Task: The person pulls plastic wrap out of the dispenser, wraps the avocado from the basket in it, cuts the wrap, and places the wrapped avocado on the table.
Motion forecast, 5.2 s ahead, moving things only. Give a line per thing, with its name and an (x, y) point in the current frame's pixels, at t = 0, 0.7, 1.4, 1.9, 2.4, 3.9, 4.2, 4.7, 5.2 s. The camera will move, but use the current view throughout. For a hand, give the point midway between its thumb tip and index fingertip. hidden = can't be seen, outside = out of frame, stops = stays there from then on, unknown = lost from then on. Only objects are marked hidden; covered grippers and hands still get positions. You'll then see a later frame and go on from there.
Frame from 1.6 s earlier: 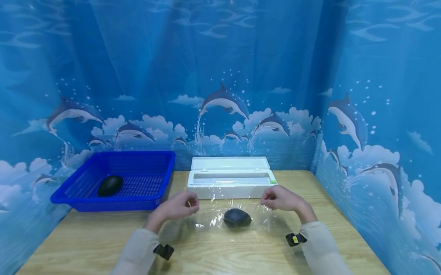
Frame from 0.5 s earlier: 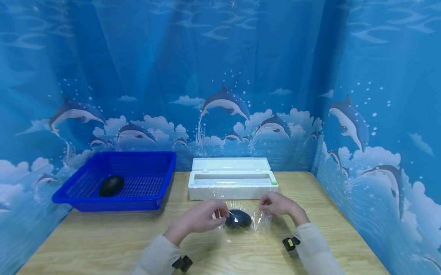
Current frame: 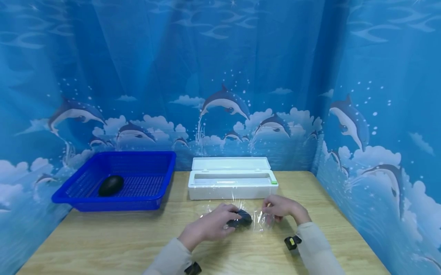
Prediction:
clear plastic wrap sheet: (244, 210) (242, 208) (236, 209) stops
left hand: (238, 224) (237, 223) (235, 219) (234, 216) (233, 217) (234, 213) stops
right hand: (263, 213) (264, 200) (240, 217) (238, 218) (238, 218) (236, 213) (236, 214) stops

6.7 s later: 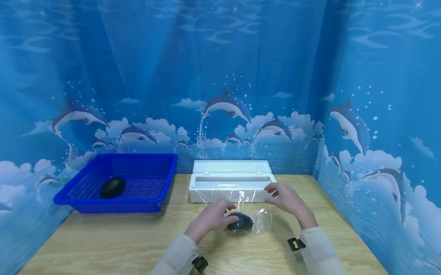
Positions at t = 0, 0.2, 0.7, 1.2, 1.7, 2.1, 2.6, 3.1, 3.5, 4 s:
left hand: (237, 215) (236, 214) (234, 213) (232, 211) (230, 210) (228, 209) (227, 209) (238, 199) (256, 188) (263, 191)
right hand: (264, 196) (270, 191) (270, 186) stops

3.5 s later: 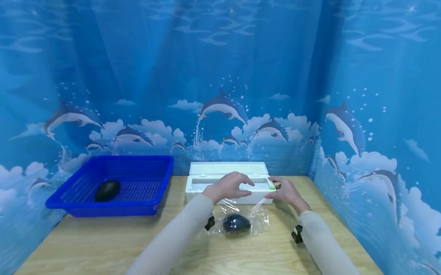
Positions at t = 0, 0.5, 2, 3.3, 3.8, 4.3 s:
green sliding cutter: (272, 187) (272, 187) (271, 188) (259, 188) (257, 188) (254, 189)
left hand: (252, 190) (260, 192) (264, 194) (257, 193) (256, 192) (254, 192)

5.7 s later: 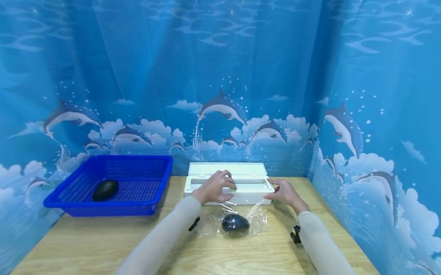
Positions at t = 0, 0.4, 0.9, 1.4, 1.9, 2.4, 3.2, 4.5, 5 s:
green sliding cutter: (232, 189) (229, 189) (227, 189) (219, 189) (211, 189) (205, 190) (194, 189) (188, 189) (188, 188)
left hand: (235, 194) (232, 195) (232, 195) (223, 194) (216, 195) (211, 194) (201, 194) (196, 193) (236, 223)

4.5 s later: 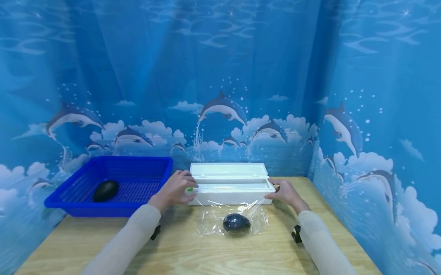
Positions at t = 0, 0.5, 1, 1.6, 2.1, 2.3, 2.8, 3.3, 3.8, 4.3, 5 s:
clear plastic wrap sheet: (235, 212) (240, 214) (242, 216) (239, 219) (237, 220) (233, 222) (232, 222) (232, 222) (232, 224) stops
left hand: (197, 193) (237, 222) (239, 229) (236, 235) (233, 236) (232, 236) (230, 228) stops
right hand: (266, 188) (266, 188) (266, 188) (269, 187) (243, 216) (239, 226) (237, 228) (236, 229) (234, 229) stops

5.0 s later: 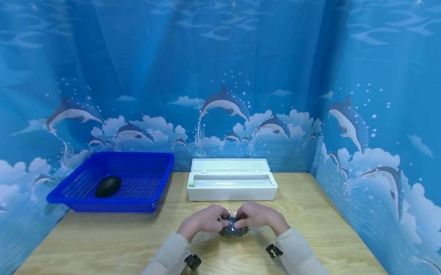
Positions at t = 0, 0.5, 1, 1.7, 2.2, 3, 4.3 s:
dark avocado: (233, 226) (233, 225) (233, 223) (232, 220) (232, 224) (232, 217) (231, 220)
left hand: (229, 223) (229, 218) (231, 224) (230, 222) (230, 219) (229, 211) (224, 226)
right hand: (234, 226) (236, 225) (237, 221) (234, 223) (232, 221) (231, 212) (231, 217)

